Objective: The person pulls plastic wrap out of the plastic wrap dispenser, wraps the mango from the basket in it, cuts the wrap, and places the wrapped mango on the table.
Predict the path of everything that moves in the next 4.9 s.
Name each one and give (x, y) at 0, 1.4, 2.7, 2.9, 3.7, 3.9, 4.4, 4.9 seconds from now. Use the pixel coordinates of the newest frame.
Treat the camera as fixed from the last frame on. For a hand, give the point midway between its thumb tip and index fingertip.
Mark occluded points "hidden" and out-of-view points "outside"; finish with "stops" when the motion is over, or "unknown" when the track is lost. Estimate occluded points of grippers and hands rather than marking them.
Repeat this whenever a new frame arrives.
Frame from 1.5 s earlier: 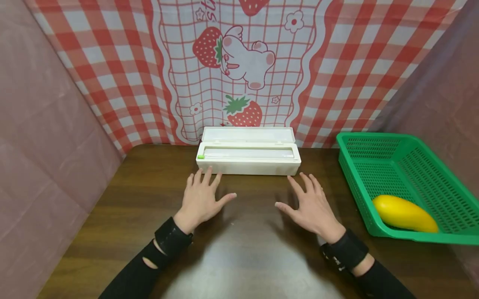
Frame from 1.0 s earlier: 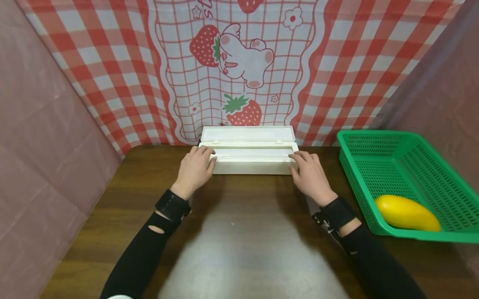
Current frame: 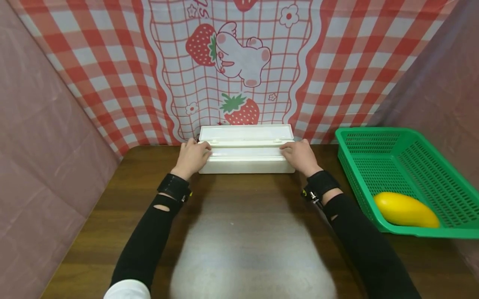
clear plastic wrap sheet: (246, 152) (246, 148) (246, 138) (246, 137) (246, 138) (246, 139) (248, 145) (251, 165)
left hand: (217, 151) (216, 142) (208, 122) (208, 122) (205, 122) (203, 120) (205, 134) (209, 172)
right hand: (284, 149) (286, 139) (296, 125) (298, 124) (306, 126) (309, 123) (315, 130) (311, 163)

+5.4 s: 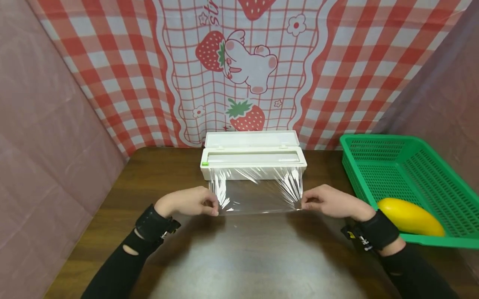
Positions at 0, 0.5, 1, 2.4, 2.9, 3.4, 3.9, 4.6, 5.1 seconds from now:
yellow mango: (411, 217) (411, 217) (411, 217) (411, 220) (401, 208) (365, 171) (279, 183) (249, 194) (249, 195)
clear plastic wrap sheet: (257, 191) (255, 197) (256, 197) (258, 198) (258, 198) (257, 200) (252, 200) (250, 205) (249, 206)
left hand: (221, 213) (221, 218) (221, 222) (226, 223) (227, 222) (230, 223) (226, 222) (219, 222) (218, 219)
right hand: (307, 207) (298, 212) (303, 217) (392, 207) (391, 193) (360, 170) (278, 179) (247, 188) (248, 193)

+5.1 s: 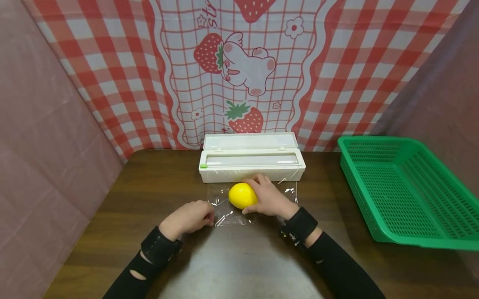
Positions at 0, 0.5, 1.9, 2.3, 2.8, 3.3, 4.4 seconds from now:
clear plastic wrap sheet: (248, 208) (247, 207) (247, 204) (247, 205) (249, 191) (252, 187) (262, 197)
left hand: (217, 222) (216, 217) (215, 219) (215, 221) (232, 211) (243, 208) (254, 202)
right hand: (247, 195) (244, 200) (242, 201) (242, 201) (241, 202) (243, 201) (298, 208)

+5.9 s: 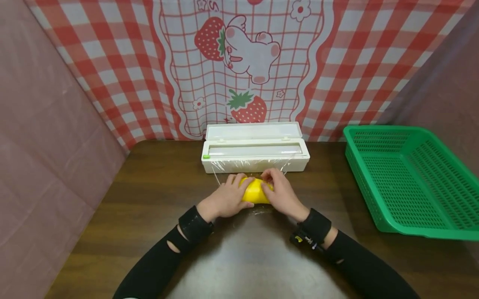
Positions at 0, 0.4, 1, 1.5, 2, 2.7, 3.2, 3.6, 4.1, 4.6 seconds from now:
yellow mango: (254, 191) (255, 191) (252, 191) (253, 187) (252, 181) (253, 178) (251, 178) (252, 180) stops
clear plastic wrap sheet: (254, 184) (255, 184) (253, 183) (253, 181) stops
left hand: (258, 191) (258, 190) (251, 192) (252, 186) (249, 175) (246, 169) (243, 169) (238, 172) (237, 174) (240, 165)
right hand: (266, 180) (267, 189) (265, 193) (263, 191) (265, 182) (269, 172) (268, 169) (268, 170) (268, 173) (269, 175)

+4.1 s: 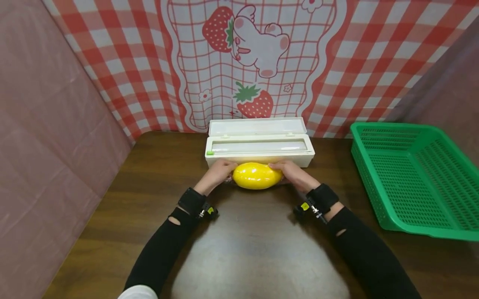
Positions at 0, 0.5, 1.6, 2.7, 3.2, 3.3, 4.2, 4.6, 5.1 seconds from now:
left hand: (242, 168) (245, 159) (258, 178) (249, 174) (247, 174) (248, 173) (247, 168) stops

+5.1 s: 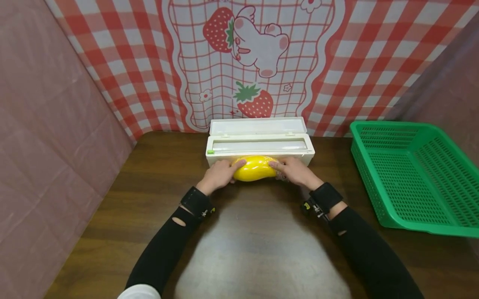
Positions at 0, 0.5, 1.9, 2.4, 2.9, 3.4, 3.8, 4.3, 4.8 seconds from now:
left hand: (244, 168) (244, 168) (244, 170) (243, 170) (240, 171) (227, 163) (254, 177) (245, 174) (245, 173)
right hand: (277, 168) (277, 169) (288, 170) (262, 178) (270, 177) (274, 177) (275, 175) (275, 172) (274, 167)

